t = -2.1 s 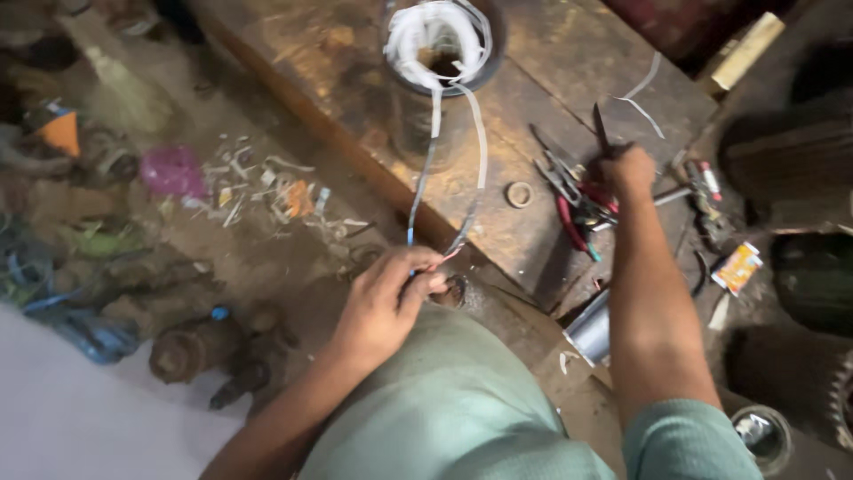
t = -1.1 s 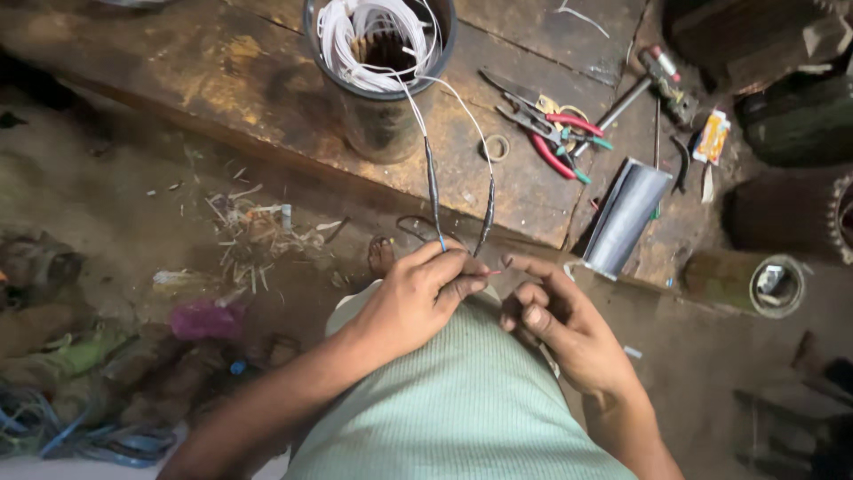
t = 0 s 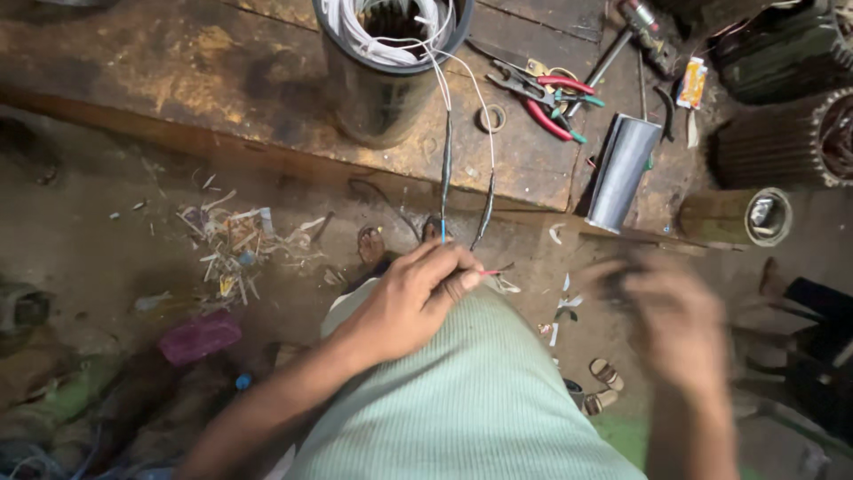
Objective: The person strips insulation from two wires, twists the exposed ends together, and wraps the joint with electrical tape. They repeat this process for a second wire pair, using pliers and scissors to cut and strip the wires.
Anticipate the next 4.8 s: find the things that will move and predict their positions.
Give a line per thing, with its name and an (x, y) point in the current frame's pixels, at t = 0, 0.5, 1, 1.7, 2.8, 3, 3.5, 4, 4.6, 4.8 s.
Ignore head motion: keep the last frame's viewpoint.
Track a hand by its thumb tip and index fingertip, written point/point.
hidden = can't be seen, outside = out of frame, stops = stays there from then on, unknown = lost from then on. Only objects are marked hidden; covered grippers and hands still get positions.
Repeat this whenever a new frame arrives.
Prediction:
small knife with dark blade: (624, 277) (505, 271) (817, 334) (508, 298) (575, 330) (672, 285) hidden hidden (586, 186) (550, 184)
pair of taped motor lead wires with blue and red ends: (444, 207) (452, 205) (431, 189) (453, 198) (459, 202) (434, 189) (452, 184) (464, 181) (465, 175) (464, 167)
left hand: (474, 280)/(469, 274) (481, 283)/(485, 257) (474, 258)/(469, 268) (488, 280)/(485, 282) (483, 294)/(479, 294) (466, 255)/(471, 260) (505, 246)/(519, 240) (496, 247)/(526, 219) (500, 245)/(538, 217) (500, 230)/(539, 208)
right hand: (627, 280)/(622, 262) (490, 294)/(496, 253) (784, 365)/(760, 332) (511, 316)/(503, 285) (557, 334)/(561, 335) (595, 276)/(610, 228) (540, 259)/(543, 221) (530, 241)/(534, 209) (569, 221)/(598, 169) (556, 223)/(565, 174)

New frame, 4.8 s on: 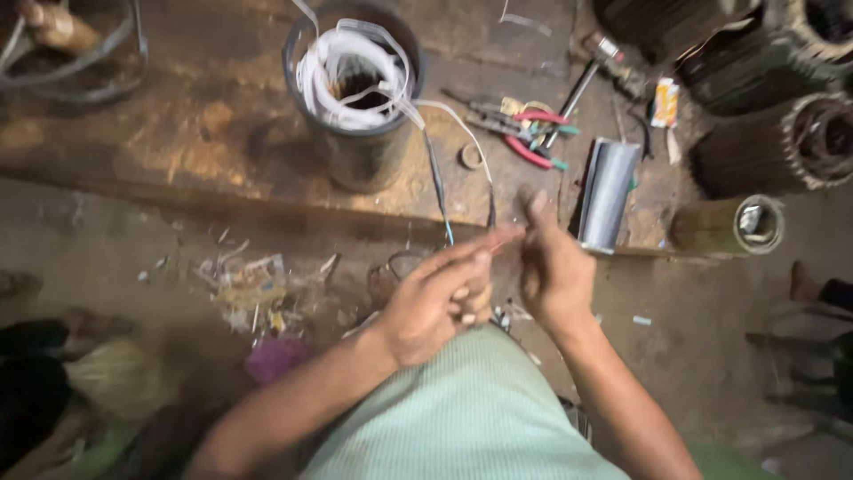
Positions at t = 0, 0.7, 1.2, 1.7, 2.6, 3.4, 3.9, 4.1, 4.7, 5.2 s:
small knife with dark blade: (529, 213) (519, 260) (505, 269) (539, 332) (508, 293) (503, 281) (520, 268) (497, 264) (486, 243) (598, 164)
pair of taped motor lead wires with blue and red ends: (443, 207) (433, 221) (435, 228) (432, 236) (434, 247) (431, 234) (417, 222) (413, 225) (410, 232) (392, 240)
left hand: (481, 262)/(517, 237) (482, 273)/(488, 259) (490, 297)/(481, 278) (483, 298)/(473, 289) (475, 312)/(478, 300) (493, 309)/(478, 307) (471, 276)/(472, 292) (467, 272)/(469, 286) (467, 270)/(472, 282) (437, 277)/(444, 277)
right hand: (540, 249)/(539, 203) (522, 288)/(521, 239) (507, 290)/(499, 248) (560, 358)/(538, 324) (526, 316)/(513, 297) (504, 305)/(491, 268) (528, 289)/(498, 257) (503, 286)/(474, 260) (494, 273)/(465, 228) (608, 184)/(575, 192)

